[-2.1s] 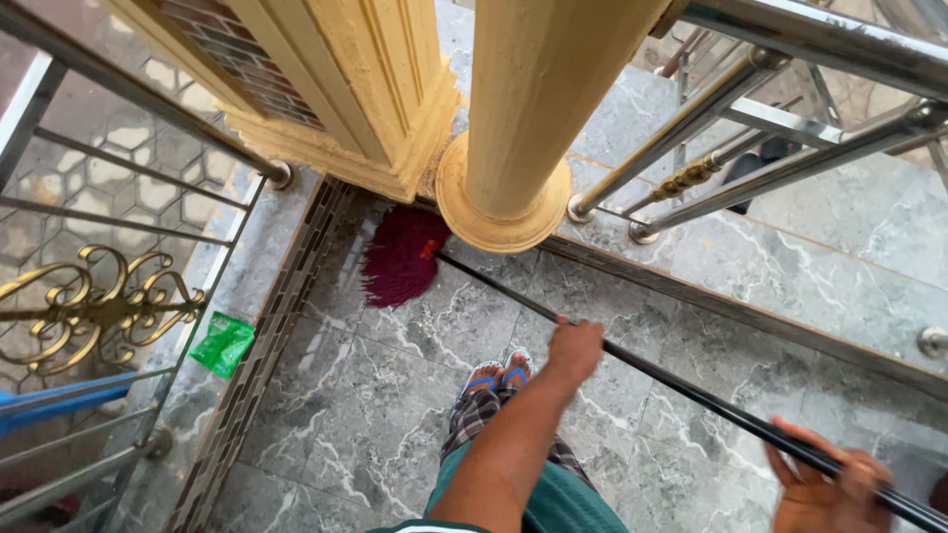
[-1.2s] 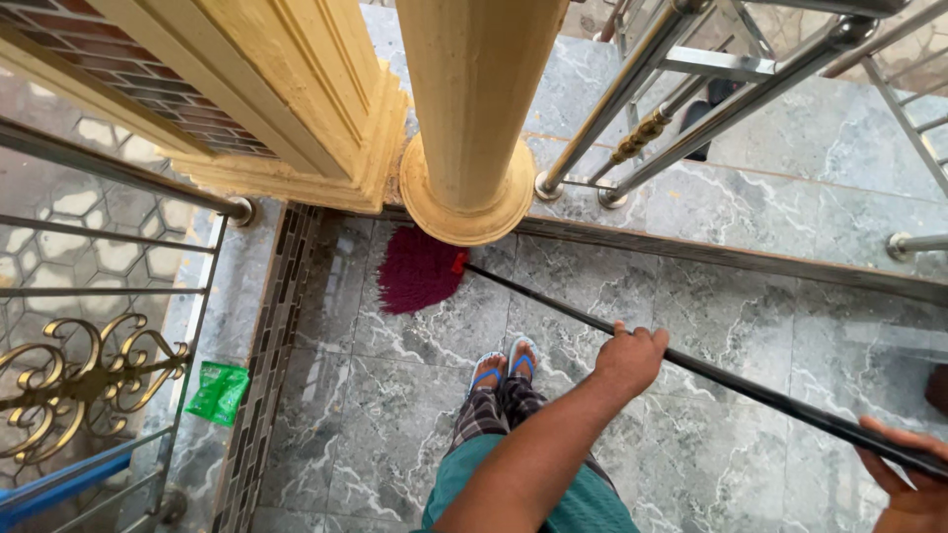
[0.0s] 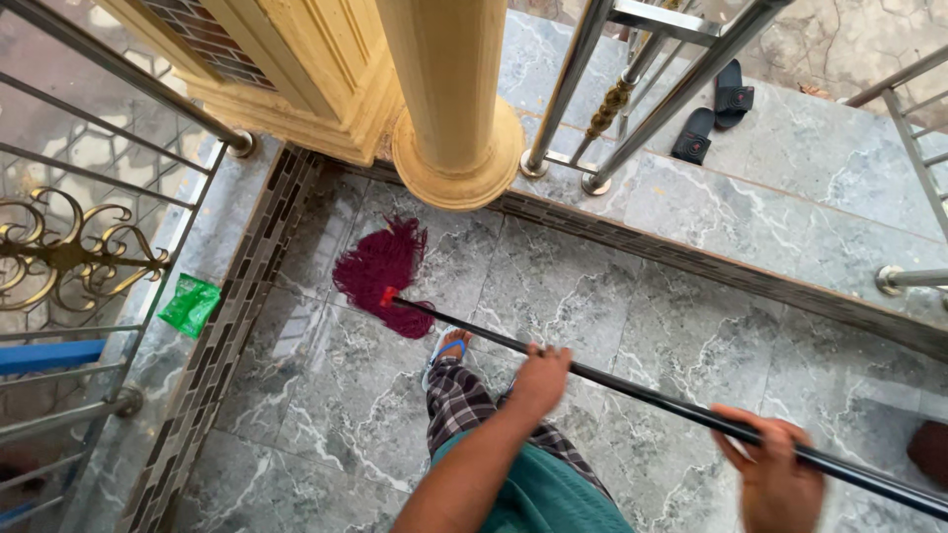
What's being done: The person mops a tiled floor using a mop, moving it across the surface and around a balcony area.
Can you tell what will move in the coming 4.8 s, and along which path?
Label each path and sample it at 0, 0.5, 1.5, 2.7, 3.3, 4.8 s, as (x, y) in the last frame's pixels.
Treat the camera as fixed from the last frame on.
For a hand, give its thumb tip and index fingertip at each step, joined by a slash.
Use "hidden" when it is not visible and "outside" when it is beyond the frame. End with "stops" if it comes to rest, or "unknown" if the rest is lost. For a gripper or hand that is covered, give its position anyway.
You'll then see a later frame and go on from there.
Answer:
maroon string mop with black handle: (496, 338) (471, 350) (431, 376) (618, 390) (588, 317) (660, 272)
left hand: (560, 365)/(561, 356) (531, 371)/(534, 360) (484, 395)/(486, 376) (665, 418)/(672, 400) (634, 350)/(636, 342) (713, 319)/(713, 301)
right hand: (777, 430)/(758, 429) (732, 428)/(707, 427) (645, 467)/(638, 460) outside (876, 437)/(861, 434) outside

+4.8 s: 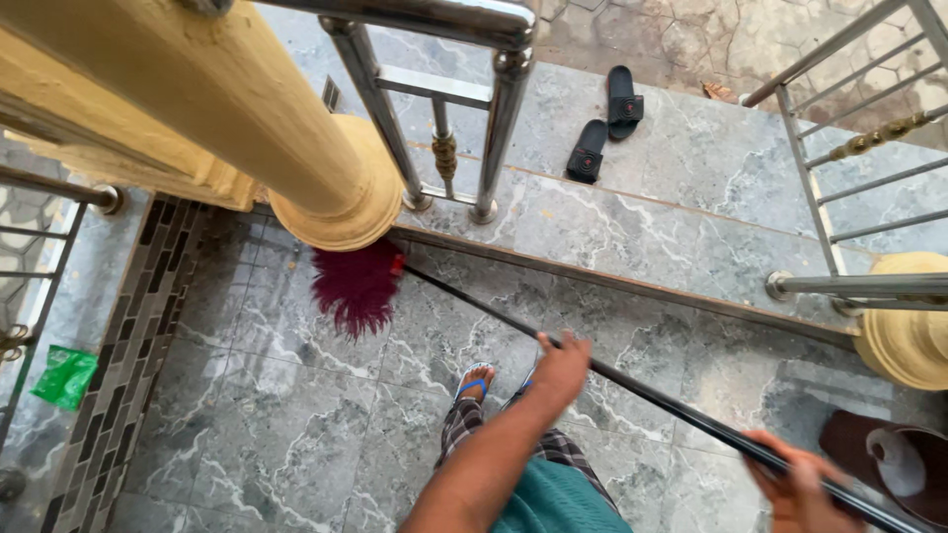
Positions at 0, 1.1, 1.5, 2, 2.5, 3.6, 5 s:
maroon string mop with black handle: (518, 326) (604, 340) (613, 325) (572, 310) (685, 327) (741, 357) (781, 385)
left hand: (574, 369)/(576, 349) (653, 373)/(653, 367) (671, 361)/(667, 358) (613, 350)/(614, 339) (735, 359)/(731, 355) (752, 386)/(749, 369) (758, 400)/(760, 390)
right hand: (800, 447)/(772, 442) outside/(927, 489) outside/(937, 448) (845, 405)/(852, 400) outside outside outside

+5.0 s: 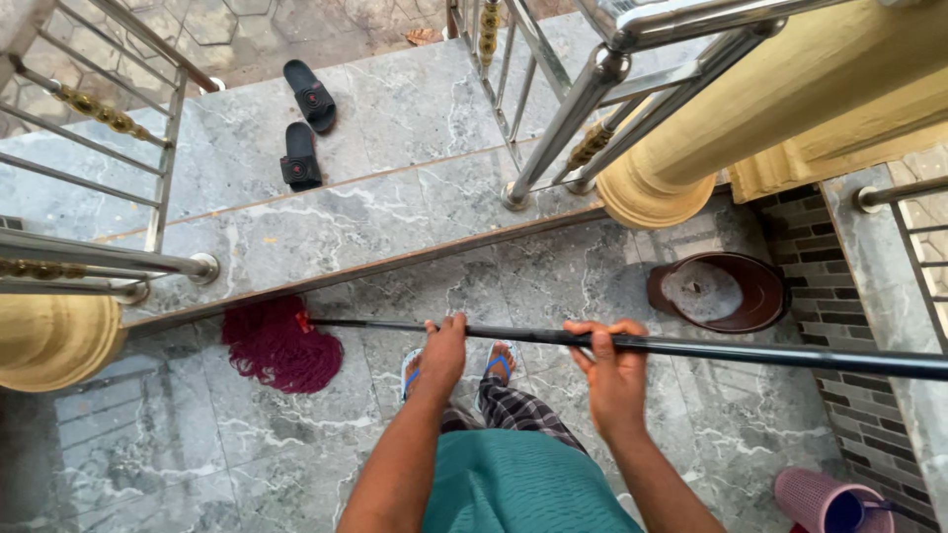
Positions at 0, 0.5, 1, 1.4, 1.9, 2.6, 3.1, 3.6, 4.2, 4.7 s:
maroon string mop with black handle: (415, 327) (574, 297) (473, 293) (457, 284) (621, 265) (611, 277) (462, 375) (453, 422) (623, 400) (561, 431)
left hand: (460, 334)/(462, 323) (631, 318)/(631, 307) (522, 313)/(525, 301) (502, 304)/(496, 292) (670, 284)/(673, 276) (665, 275)/(657, 266) (521, 354)/(500, 339) (517, 393)/(501, 384) (697, 376)/(674, 361) (628, 417)/(609, 401)
right hand: (605, 336)/(610, 331) (897, 326)/(886, 343) (687, 296)/(690, 302) (649, 281)/(654, 275) (946, 255)/(941, 260) (920, 210)/(911, 214) (652, 306)/(652, 305) (640, 368)/(644, 362) outside (828, 423)/(822, 418)

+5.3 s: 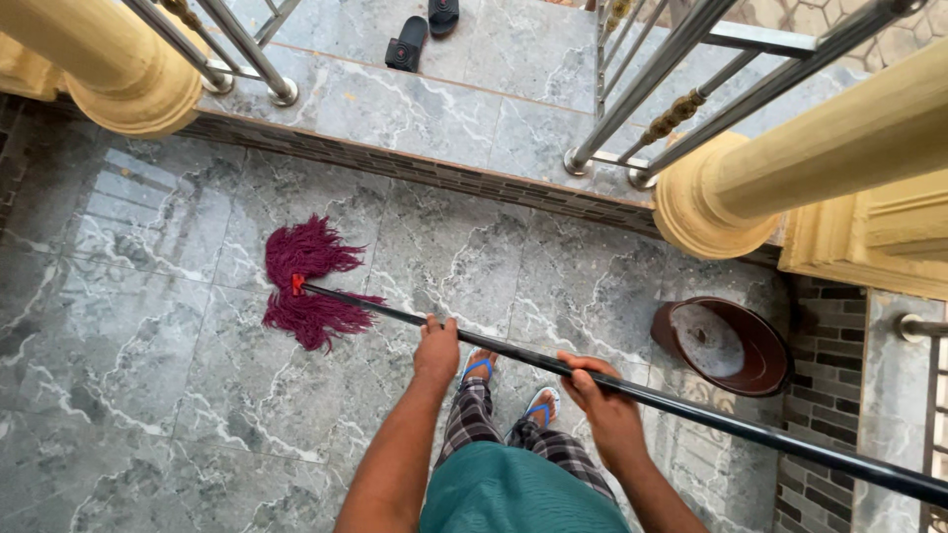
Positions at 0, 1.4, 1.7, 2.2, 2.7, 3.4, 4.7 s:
maroon string mop with black handle: (410, 318) (428, 324) (457, 321) (573, 335) (505, 292) (660, 405) (632, 385)
left hand: (454, 336)/(451, 321) (488, 356)/(475, 330) (508, 353)/(505, 335) (628, 383)/(631, 370) (528, 325)/(531, 314) (690, 465)/(700, 457) (615, 433)/(623, 429)
right hand: (584, 374)/(574, 367) (616, 375)/(610, 367) (670, 397)/(664, 391) (859, 499)/(841, 507) (668, 426)/(664, 416) outside outside

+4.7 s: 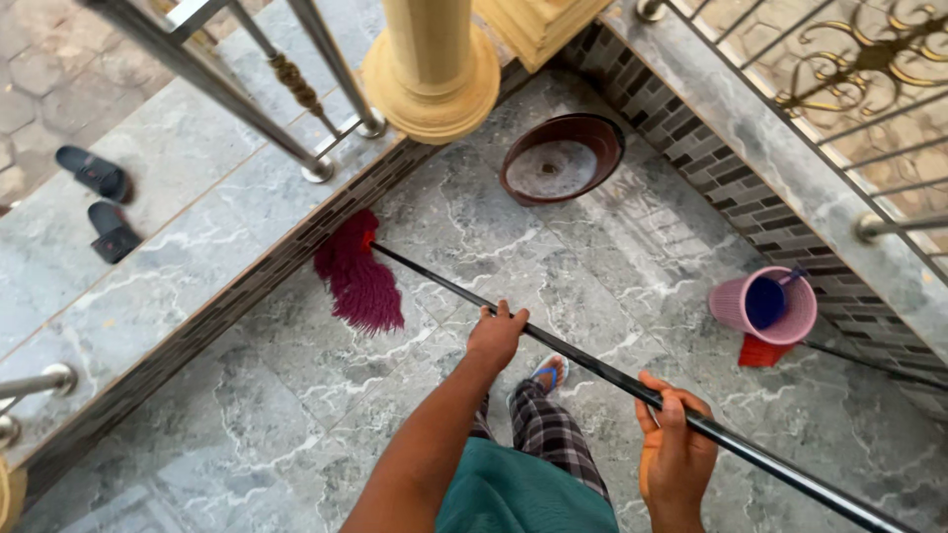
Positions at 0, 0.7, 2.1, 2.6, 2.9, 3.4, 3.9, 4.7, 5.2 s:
maroon string mop with black handle: (474, 298) (596, 371) (520, 405) (576, 442) (577, 415) (598, 355) (694, 366) (629, 271) (707, 329)
left hand: (518, 329)/(524, 318) (673, 424)/(668, 411) (571, 437)/(573, 420) (636, 505)/(638, 492) (635, 470)/(638, 460) (619, 384)/(620, 372) (731, 423)/(734, 413) (645, 337)/(649, 329) (749, 407)/(748, 403)
right hand: (677, 402)/(672, 393) outside/(909, 526) outside outside outside (834, 507)/(829, 498) outside (880, 443)/(853, 432) outside

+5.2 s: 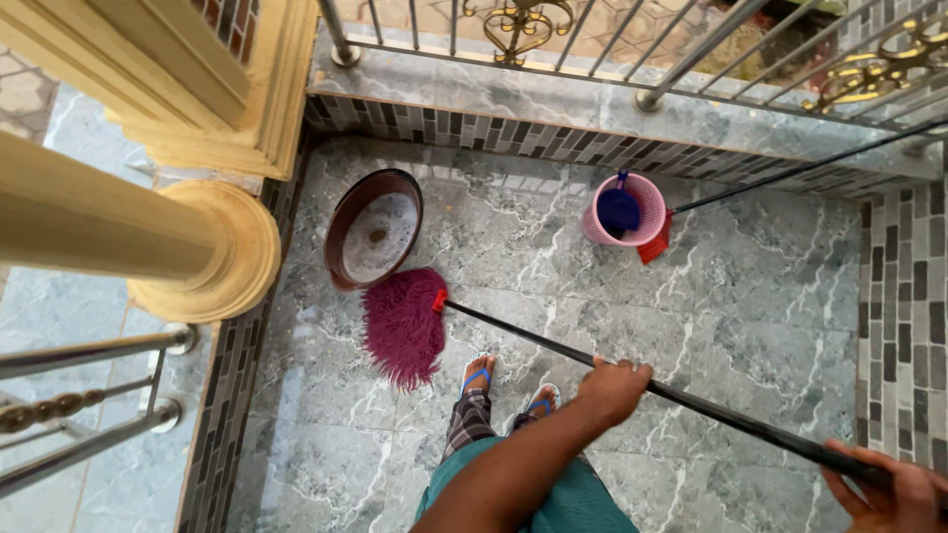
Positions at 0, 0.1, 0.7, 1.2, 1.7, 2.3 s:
maroon string mop with black handle: (560, 348) (551, 346) (566, 377) (640, 419) (620, 400) (670, 388)
left hand: (636, 385)/(636, 379) (622, 383)/(622, 377) (616, 412)/(619, 401) (697, 462)/(696, 453) (640, 428)/(647, 416) (723, 440)/(723, 432)
right hand: (875, 449)/(853, 458) (860, 456)/(837, 465) (842, 524)/(831, 512) outside outside outside

